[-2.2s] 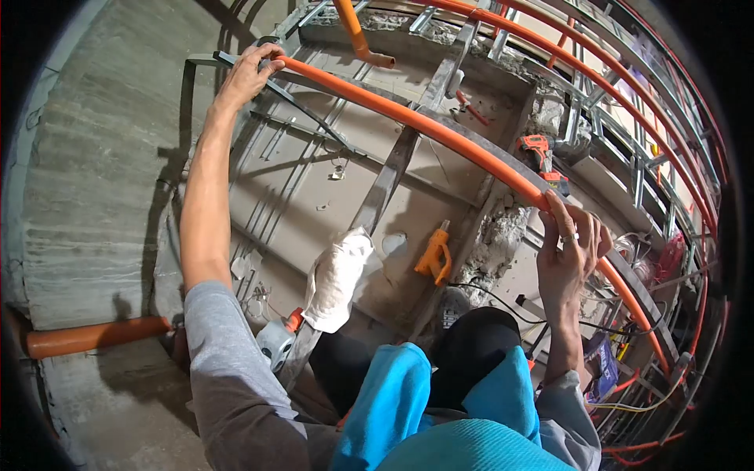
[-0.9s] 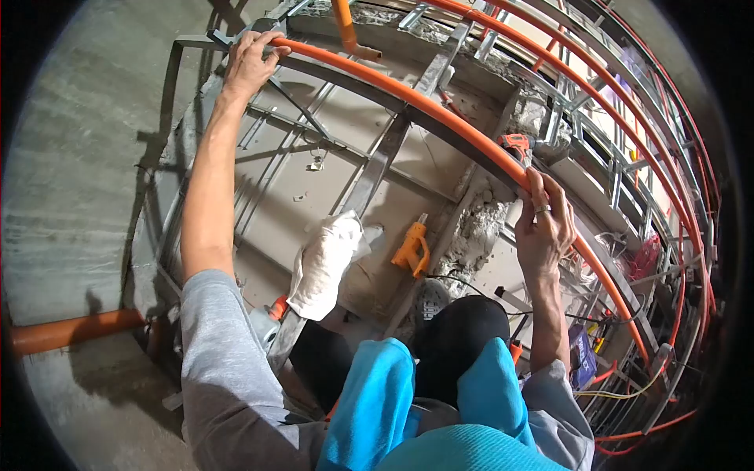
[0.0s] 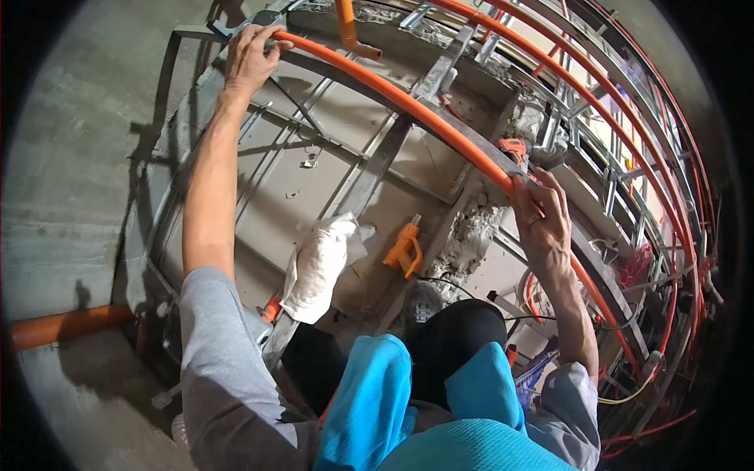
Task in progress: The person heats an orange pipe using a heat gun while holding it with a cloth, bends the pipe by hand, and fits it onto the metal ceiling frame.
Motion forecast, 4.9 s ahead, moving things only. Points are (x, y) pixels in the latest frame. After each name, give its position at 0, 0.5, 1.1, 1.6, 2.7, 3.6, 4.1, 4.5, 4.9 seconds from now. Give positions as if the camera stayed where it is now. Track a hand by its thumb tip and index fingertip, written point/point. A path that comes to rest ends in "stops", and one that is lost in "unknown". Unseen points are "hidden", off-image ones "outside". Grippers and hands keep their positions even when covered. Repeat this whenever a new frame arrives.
long orange pipe: (457, 139) (449, 135) (452, 141) (442, 136) (447, 137) (455, 142) (457, 144) (458, 143) (421, 119)
left hand: (284, 41)/(284, 25) (280, 45)/(282, 25) (276, 41)/(282, 25) (269, 42)/(275, 32) (273, 38)/(269, 24) (280, 43)/(273, 22) (277, 40)/(271, 21) (276, 39)/(271, 20) (275, 47)/(266, 25)
right hand: (517, 200)/(516, 178) (516, 202)/(514, 178) (499, 191)/(505, 179) (486, 180)/(502, 183) (489, 180)/(505, 180) (488, 179)/(505, 183) (487, 178)/(505, 181) (480, 179)/(499, 137) (479, 172)/(487, 137)

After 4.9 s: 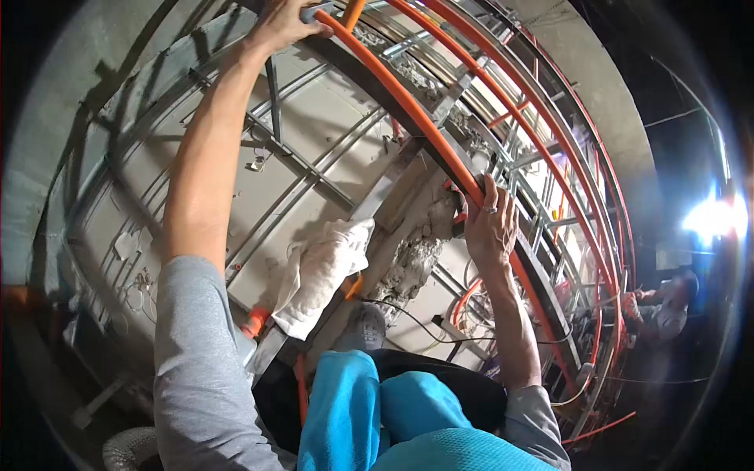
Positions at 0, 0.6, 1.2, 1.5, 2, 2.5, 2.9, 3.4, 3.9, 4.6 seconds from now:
long orange pipe: (442, 147) (447, 155) (443, 148) (444, 152) (446, 156) (448, 161) (448, 159) (447, 161) (449, 163) (471, 191)
left hand: (317, 27)/(321, 2) (327, 22)/(319, 3) (332, 35)/(319, 2) (333, 38)/(322, 2) (318, 26)/(321, 2) (319, 22)/(322, 1) (325, 28)/(330, 2) (316, 22)/(324, 1) (317, 23)/outside (101, 178)/(123, 125)
right hand: (472, 203)/(490, 176) (472, 200)/(476, 169) (475, 198)/(496, 169) (475, 196)/(493, 171) (475, 197)/(496, 172) (474, 198)/(501, 173) (473, 196)/(496, 174) stops

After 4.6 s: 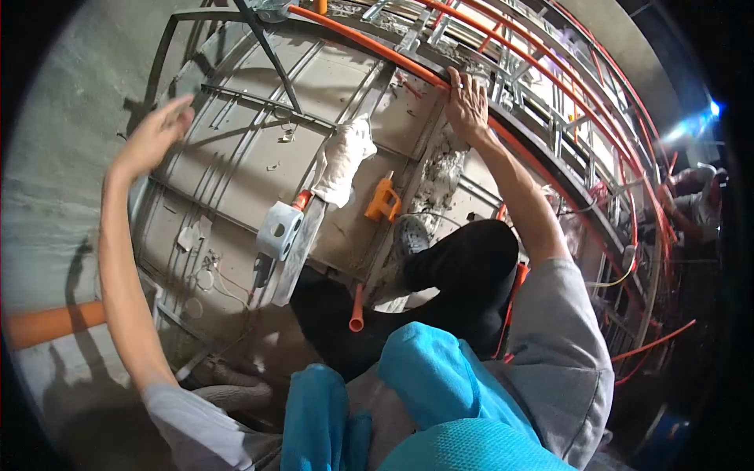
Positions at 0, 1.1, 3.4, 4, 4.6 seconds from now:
long orange pipe: (438, 82) (442, 84) hidden (429, 68) (420, 68)
left hand: (191, 117)/(191, 100) (247, 269)/(233, 255) (300, 266)/(250, 244) (304, 264)/(248, 243) (307, 264)/(257, 249)
right hand: (442, 86)/(452, 68) (446, 93)/(460, 72) (453, 95)/(457, 74) (434, 103)/(450, 73) (438, 103)/(451, 75)

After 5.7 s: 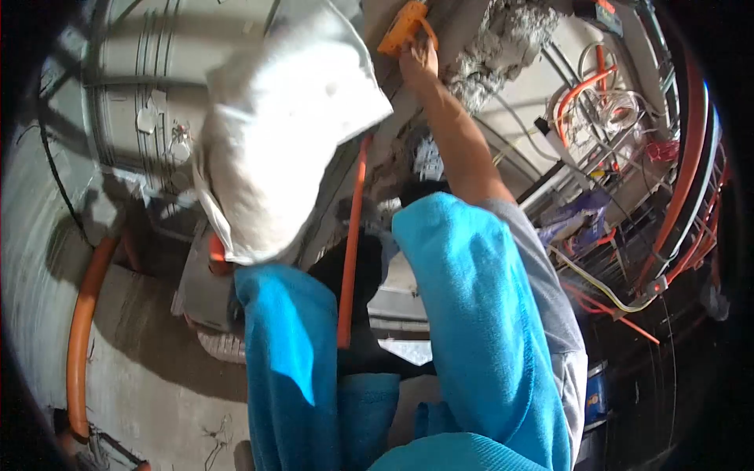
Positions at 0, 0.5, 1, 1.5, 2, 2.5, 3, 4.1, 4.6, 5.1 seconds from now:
yellow-orange heat gun: (406, 28) (421, 80) (586, 323) hidden hidden hidden hidden hidden hidden hidden
left hand: (277, 294)/(181, 310) (268, 286)/(189, 294) (273, 281)/(198, 282) (275, 282)/(197, 290) (268, 298)/(189, 300) (273, 278)/(201, 278) (269, 286)/(195, 286) unknown
right hand: (406, 52)/(409, 44) (447, 134)/(458, 126) (543, 427)/(562, 348) unknown

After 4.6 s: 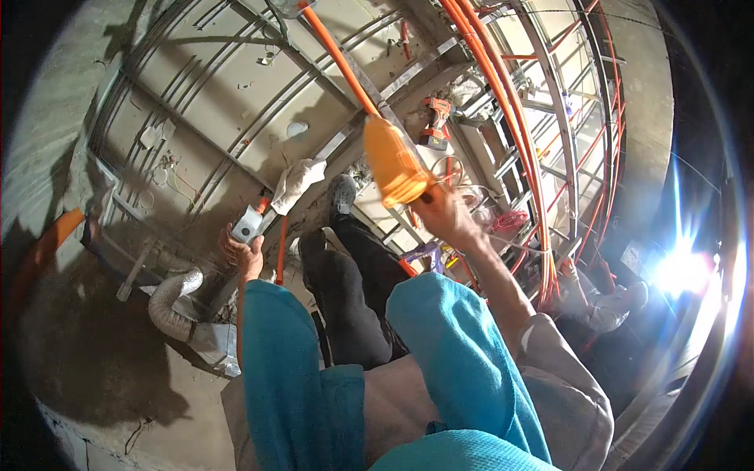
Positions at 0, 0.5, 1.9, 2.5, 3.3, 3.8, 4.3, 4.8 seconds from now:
yellow-orange heat gun: (397, 162) (301, 116) (305, 121) (396, 183) (428, 39) (447, 91) (387, 161) (306, 111)
right hand: (408, 197)/(408, 174) (323, 150)/(330, 120) (330, 159)/(332, 131) (399, 215)/(408, 194) (438, 36)/(433, 42) (468, 99)/(457, 105) (387, 194)/(395, 172) (330, 145)/(330, 125)

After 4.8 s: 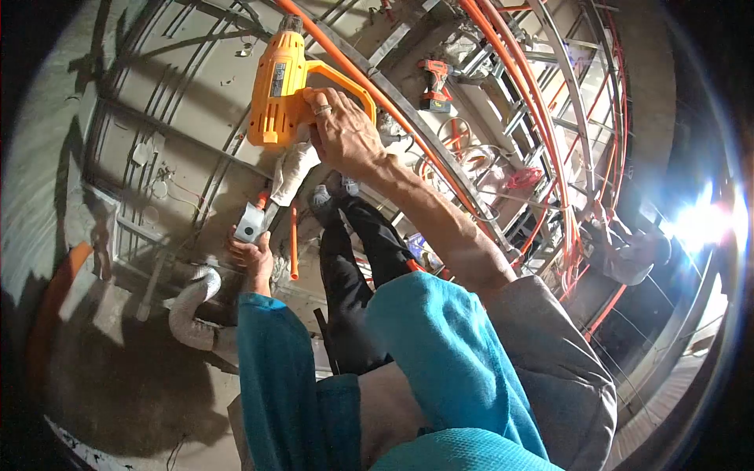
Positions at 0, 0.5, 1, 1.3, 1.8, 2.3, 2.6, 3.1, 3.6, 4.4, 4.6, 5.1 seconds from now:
yellow-orange heat gun: (283, 92) (332, 150) (304, 131) (277, 109) (342, 155) (430, 114) (419, 16) (424, 13) (473, 95) (475, 86) (473, 84) (475, 96)
right hand: (317, 124)/(313, 101) (358, 185)/(355, 161) (320, 169)/(320, 145) (293, 152)/(298, 124) (367, 193)/(364, 168) (442, 146)/(447, 129) (437, 38)/(433, 35) outside (455, 70)/(449, 72) (465, 64)/(457, 69) (464, 60)/(455, 65) (473, 60)/(461, 66)

